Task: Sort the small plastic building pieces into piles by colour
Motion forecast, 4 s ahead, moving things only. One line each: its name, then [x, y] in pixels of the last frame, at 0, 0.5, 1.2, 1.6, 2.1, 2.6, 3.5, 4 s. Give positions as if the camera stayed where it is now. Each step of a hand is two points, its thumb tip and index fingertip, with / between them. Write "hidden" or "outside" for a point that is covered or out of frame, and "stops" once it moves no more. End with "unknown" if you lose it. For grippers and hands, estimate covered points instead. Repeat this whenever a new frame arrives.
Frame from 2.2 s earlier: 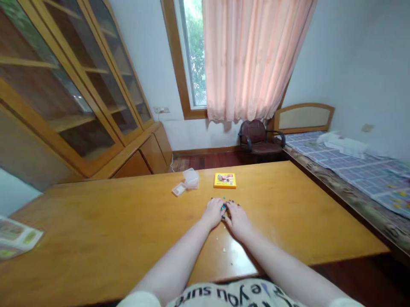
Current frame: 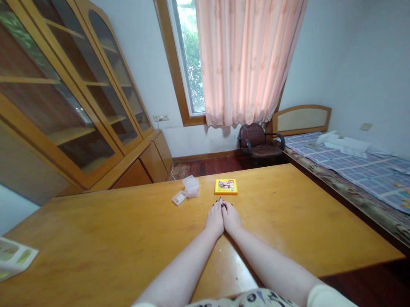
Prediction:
pile of small colourful building pieces: [225, 213] [227, 213] [221, 216] [218, 217] [217, 217] [228, 216] [225, 221] [223, 216]
left hand: [222, 210]/[223, 200] [228, 213]/[229, 208] [222, 209]/[223, 211] [213, 223]/[208, 209] [212, 215]/[203, 204] [232, 224]/[229, 205] [222, 216]/[223, 213] [223, 219]/[222, 209]
right hand: [223, 206]/[220, 203] [229, 204]/[226, 200] [224, 206]/[221, 204] [229, 206]/[228, 203] [227, 211]/[224, 204] [230, 210]/[229, 202] [228, 212]/[227, 204] [226, 213]/[225, 206]

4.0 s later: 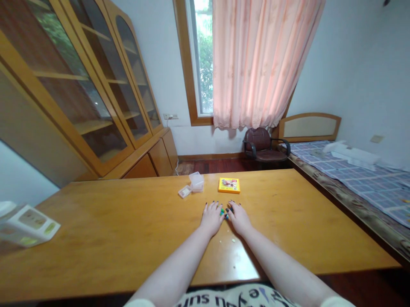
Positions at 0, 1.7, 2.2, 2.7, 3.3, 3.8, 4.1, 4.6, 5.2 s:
right hand: [228, 210]/[227, 203] [230, 208]/[229, 203] [230, 251]/[232, 218] [217, 225]/[220, 204] [219, 229]/[226, 207] [219, 220]/[218, 204] [218, 221]/[215, 206] [227, 231]/[232, 212] [231, 213]/[234, 201]

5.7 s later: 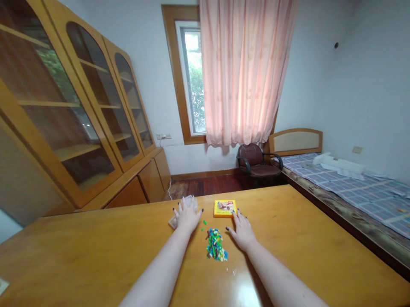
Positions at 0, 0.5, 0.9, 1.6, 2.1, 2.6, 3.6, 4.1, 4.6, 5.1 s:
clear plastic tray: [189, 200] [194, 199] [218, 210] stops
clear plastic tray: [190, 208] [190, 208] [190, 208] [190, 208] [190, 208] [190, 208] [214, 194] [216, 204] stops
clear plastic tray: [190, 213] [190, 213] [190, 213] [190, 213] [190, 213] [190, 213] [214, 199] [216, 208] stops
left hand: [201, 210]/[193, 198] [200, 208]/[197, 197] [216, 221]/[220, 211] [216, 218]/[220, 211] [219, 217]/[222, 211] [217, 218]/[221, 210] [211, 207]/[212, 191] [212, 218]/[211, 195] unknown

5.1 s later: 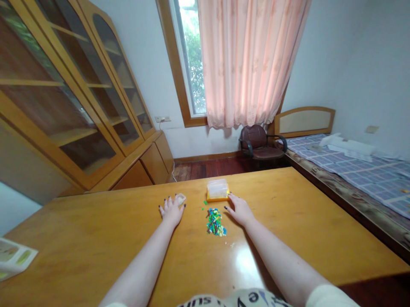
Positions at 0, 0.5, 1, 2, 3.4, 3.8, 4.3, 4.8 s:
small clear plastic box: [179, 200] [217, 180] [210, 181] stops
left hand: [183, 205]/[176, 196] [213, 187]/[215, 177] [197, 209]/[194, 198] [211, 218]/[208, 204] [214, 244]/[208, 219] [212, 227]/[212, 212] [209, 240]/[204, 222] unknown
right hand: [227, 208]/[228, 196] [227, 207]/[228, 195] [227, 209]/[226, 201] [224, 209]/[226, 196] [221, 243]/[224, 219] [212, 236]/[214, 210] [227, 240]/[231, 218] [226, 223]/[230, 205]

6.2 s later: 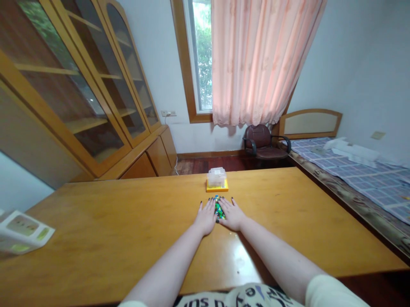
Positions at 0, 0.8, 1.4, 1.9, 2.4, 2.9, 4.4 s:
left hand: [216, 215]/[217, 201] [217, 205]/[217, 196] [218, 207]/[218, 197] [206, 220]/[202, 209] [203, 228]/[196, 214] [204, 228]/[196, 213] unknown
right hand: [217, 221]/[217, 201] [225, 213]/[227, 200] [226, 211]/[227, 200] [231, 215]/[230, 205] [236, 227]/[243, 208] [236, 226]/[243, 208] [238, 206]/[236, 207]

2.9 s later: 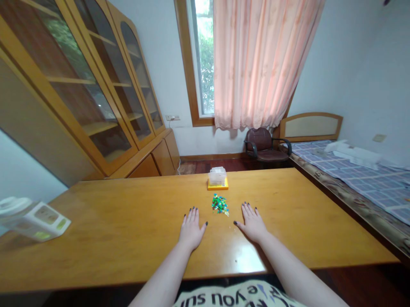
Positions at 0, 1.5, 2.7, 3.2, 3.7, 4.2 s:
clear plastic tray: [217, 181] hidden [249, 208] [246, 208] stops
clear plastic tray: [217, 174] hidden [250, 201] [245, 202] [196, 197] [183, 193]
clear plastic tray: [217, 177] hidden [249, 205] [245, 206] [197, 201] [197, 201]
small clear plastic box: [218, 171] hidden [252, 198] [247, 200] [197, 193] [184, 189]
right hand: [236, 222]/[242, 206] [237, 204]/[235, 204] [253, 208]/[259, 199] [251, 212]/[253, 201] [252, 210]/[254, 199] [253, 209]/[255, 201]

